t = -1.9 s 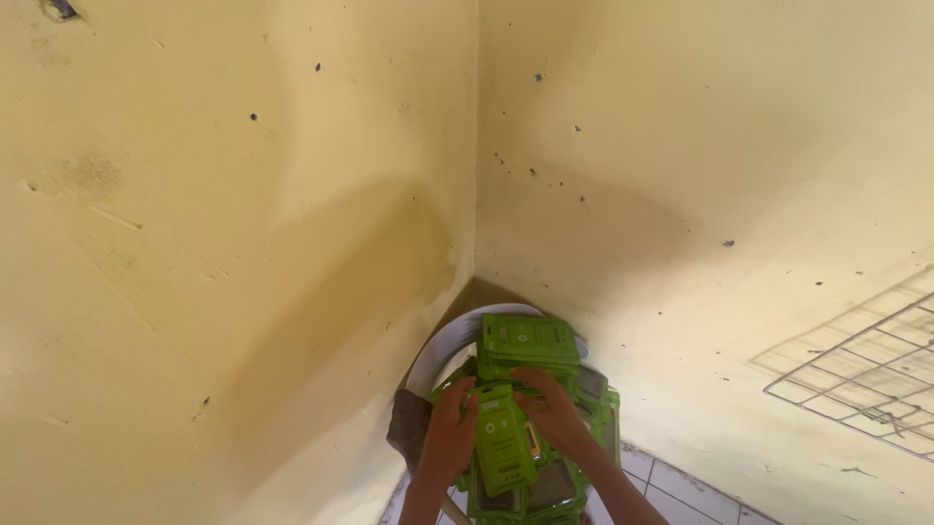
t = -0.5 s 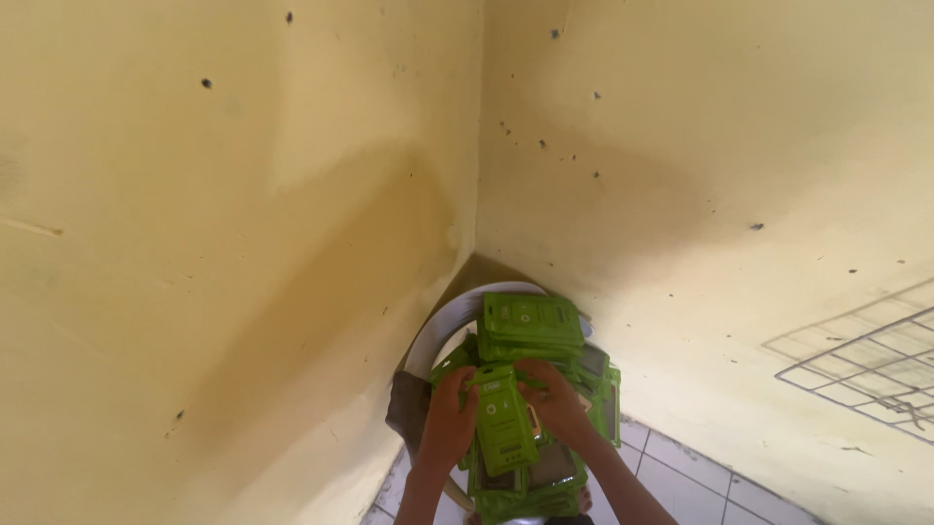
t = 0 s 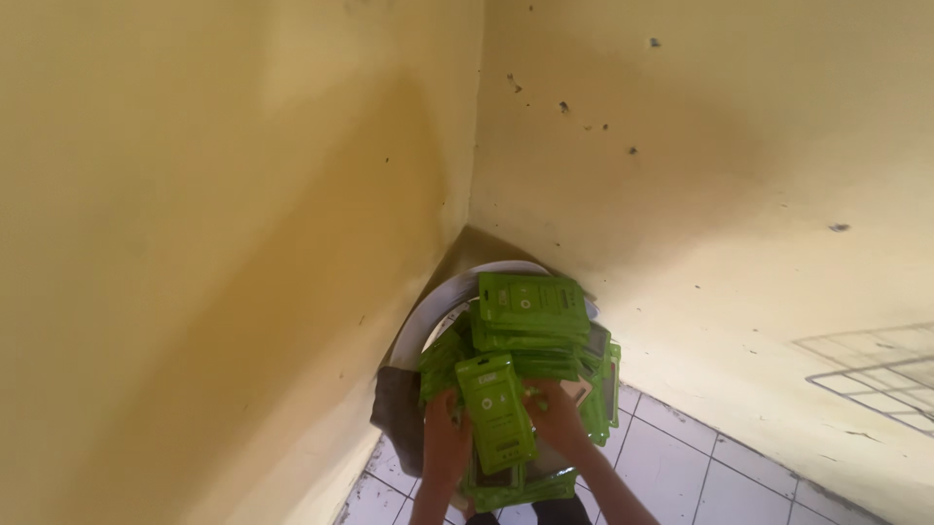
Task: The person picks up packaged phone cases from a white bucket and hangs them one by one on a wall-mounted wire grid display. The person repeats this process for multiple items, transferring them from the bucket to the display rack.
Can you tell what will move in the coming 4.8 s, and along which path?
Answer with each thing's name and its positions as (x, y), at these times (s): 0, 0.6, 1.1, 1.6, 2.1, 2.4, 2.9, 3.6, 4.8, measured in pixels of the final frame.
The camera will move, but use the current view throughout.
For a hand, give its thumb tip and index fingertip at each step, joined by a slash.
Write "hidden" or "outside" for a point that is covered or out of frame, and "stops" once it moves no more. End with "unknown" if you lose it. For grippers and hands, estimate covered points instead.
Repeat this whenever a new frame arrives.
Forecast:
pale green phone case in green package: (495, 411) (491, 421) (463, 453) outside (358, 524) (389, 491) (443, 458) (422, 406) (403, 388)
dark brown cloth: (398, 413) (398, 413) (398, 413) (398, 413) (380, 396) (433, 414) (418, 397) (443, 428) (468, 399)
left hand: (467, 411)/(451, 388) (482, 426)/(456, 404) (464, 458)/(446, 432) outside/(354, 507) (333, 522)/(347, 497) (347, 499)/(373, 475) (389, 422)/(437, 396) (346, 386)/(409, 355) (391, 372)/(367, 320)
right hand: (527, 400)/(528, 384) (511, 426)/(517, 414) (474, 491)/(468, 455) (392, 461)/(407, 405) (367, 421)/(395, 386) (445, 391)/(439, 388) (465, 445)/(404, 379) outside/(375, 452) (474, 436)/(481, 411)

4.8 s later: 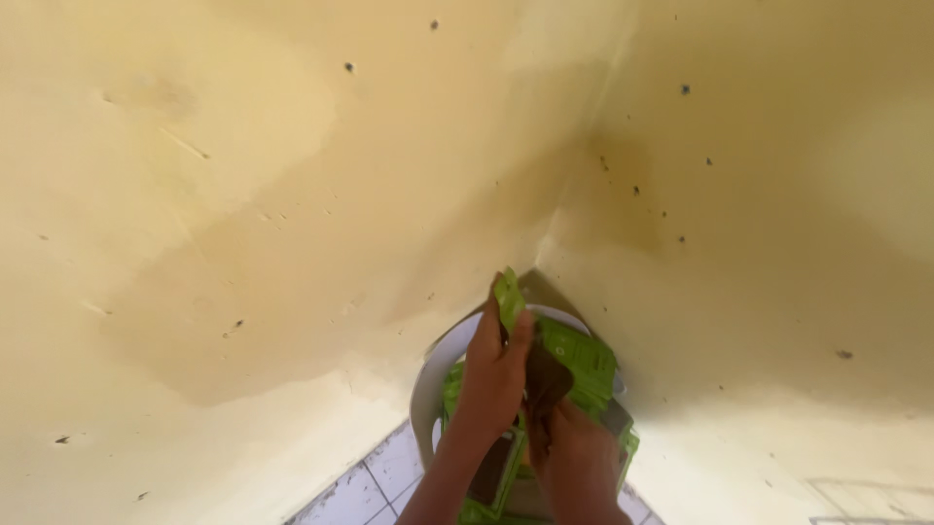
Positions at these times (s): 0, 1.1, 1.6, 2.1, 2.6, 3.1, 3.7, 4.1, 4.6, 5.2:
pale green phone case in green package: (514, 343) (489, 368) (429, 345) (409, 471) (396, 504) (486, 482) outside outside outside outside
dark brown cloth: (546, 379) (470, 381) (474, 467) (438, 381) (426, 395) (430, 410) stops
left hand: (519, 323)/(500, 289) (438, 307)/(485, 305) (369, 297)/(407, 280) (361, 434)/(396, 424) (361, 460)/(390, 458) (494, 421)/(478, 399) outside outside unknown
right hand: (531, 416)/(543, 401) (471, 434)/(443, 378) (497, 498)/(470, 452) (453, 414)/(444, 368) (409, 452)/(411, 413) (500, 516)/(509, 476) outside outside unknown

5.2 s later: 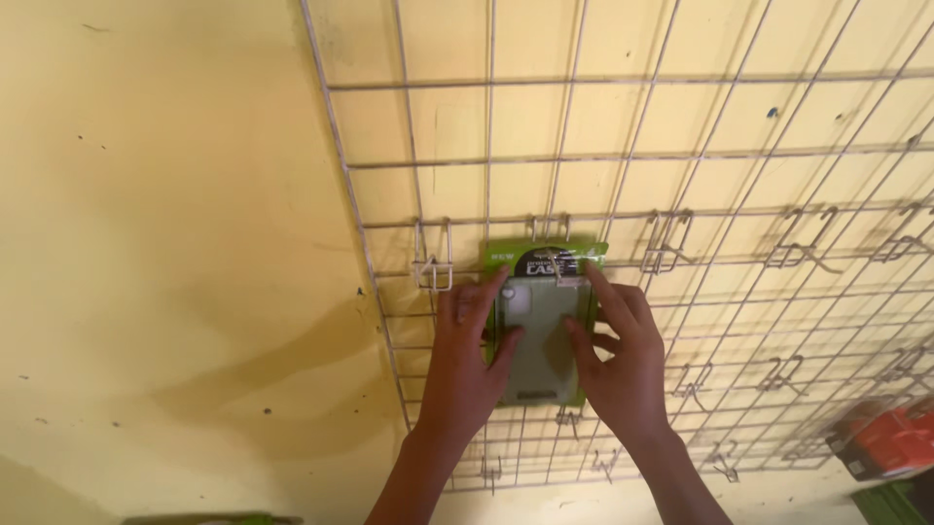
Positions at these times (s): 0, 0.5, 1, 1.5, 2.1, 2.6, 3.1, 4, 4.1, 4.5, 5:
left hand: (521, 332)/(505, 262) (461, 456)/(436, 403) outside outside outside outside outside outside outside outside outside
right hand: (573, 323)/(586, 260) (565, 422)/(572, 380) outside outside outside outside outside outside outside outside outside

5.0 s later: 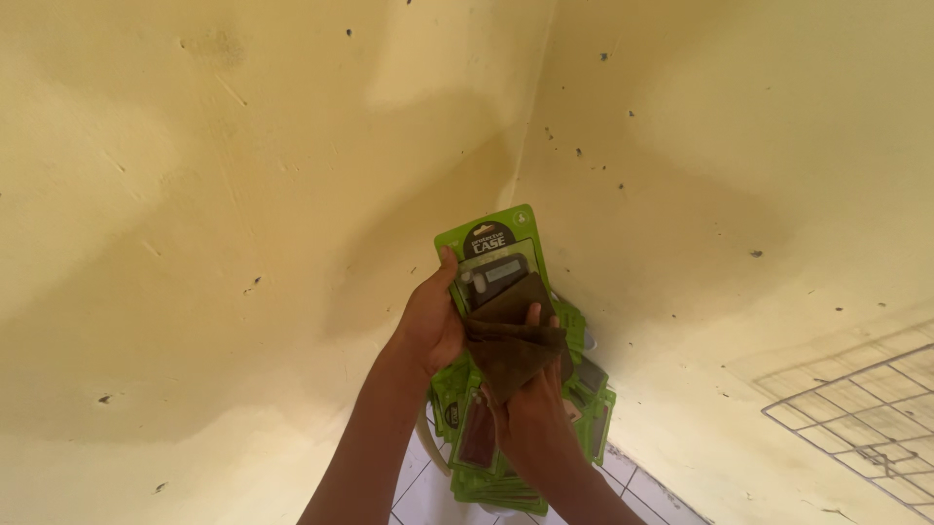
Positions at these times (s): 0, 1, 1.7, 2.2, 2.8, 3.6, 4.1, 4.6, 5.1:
black phone case in green package: (501, 299) (480, 299) (493, 357) (463, 320) (451, 327) (494, 354) (440, 406) (403, 492) (399, 490)
dark brown cloth: (514, 335) (554, 354) (500, 273) (445, 400) (516, 418) (565, 365) (514, 424) (425, 382) (429, 385)
left hand: (443, 246)/(496, 250) (472, 261)/(442, 225) (463, 273)/(503, 273) (407, 264)/(463, 260) (386, 266)/(431, 259) (444, 299)/(416, 295) (401, 341)/(424, 344) (359, 445)/(379, 443) (361, 442)/(382, 440)
right hand: (485, 383)/(486, 336) (517, 387)/(543, 354) (492, 333)/(488, 292) (474, 446)/(442, 385) (545, 457)/(533, 400) (514, 388)/(518, 370) (528, 398)/(521, 397) (431, 411)/(438, 386) (419, 426)/(418, 380)

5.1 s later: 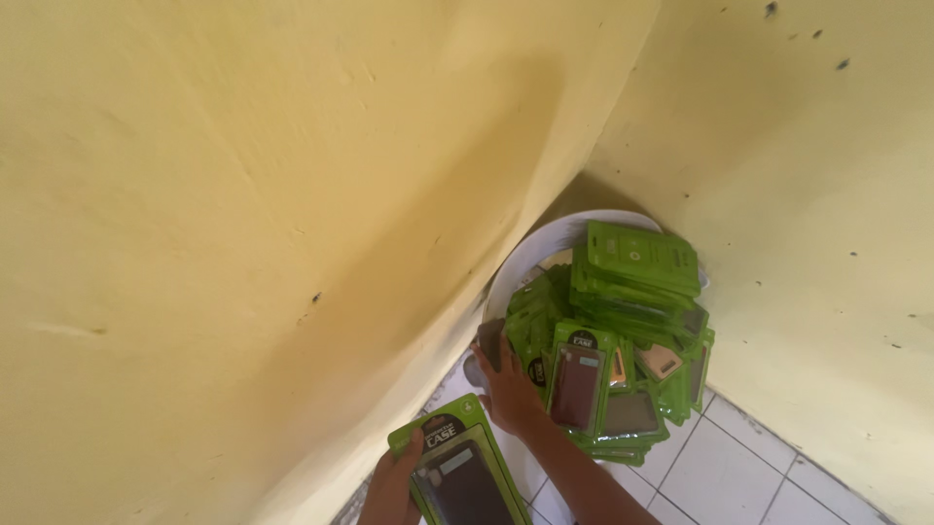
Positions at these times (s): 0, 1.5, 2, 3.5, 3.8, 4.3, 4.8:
black phone case in green package: (464, 481) outside hidden hidden hidden hidden hidden

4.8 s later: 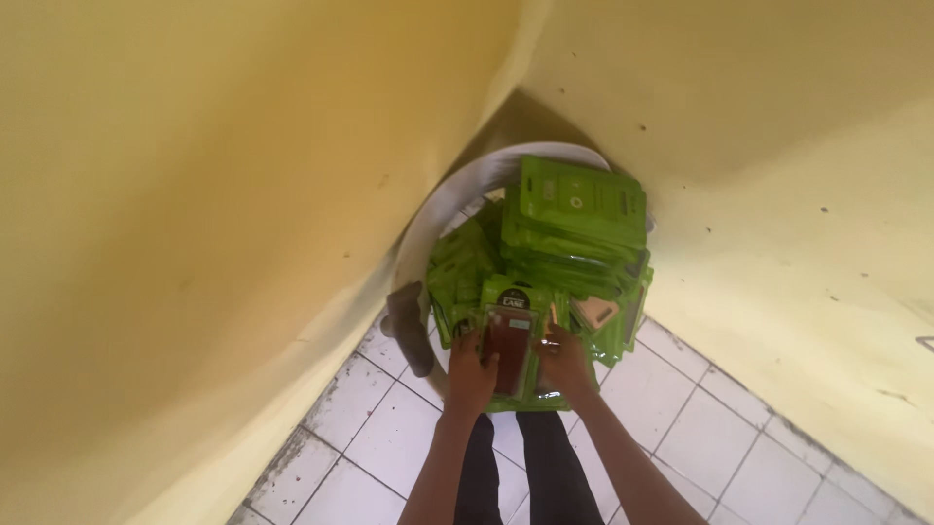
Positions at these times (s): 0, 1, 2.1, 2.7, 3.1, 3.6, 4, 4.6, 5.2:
maroon phone case in green package: (508, 343) (407, 379) (532, 380) (586, 397) (592, 412) (645, 422) (634, 324) (668, 265) (724, 290)
dark brown cloth: (410, 327) hidden (727, 347) (641, 334) (728, 299) (799, 398) (701, 374) (618, 416) (905, 402)
left hand: (494, 357)/(478, 328) (382, 368)/(385, 349) (497, 337)/(525, 325) (571, 340)/(581, 324) (540, 337)/(578, 318) (604, 321)/(642, 289) (578, 249)/(637, 236) (467, 131)/(643, 87) (791, 242)/(600, 86)
right hand: (534, 346)/(546, 327) (462, 320)/(454, 309) (722, 352)/(718, 314) (668, 378)/(657, 260) (728, 277)/(691, 243) (709, 432)/(792, 296) (643, 440)/(662, 329) (610, 427)/(613, 360) (738, 376)/(734, 375)

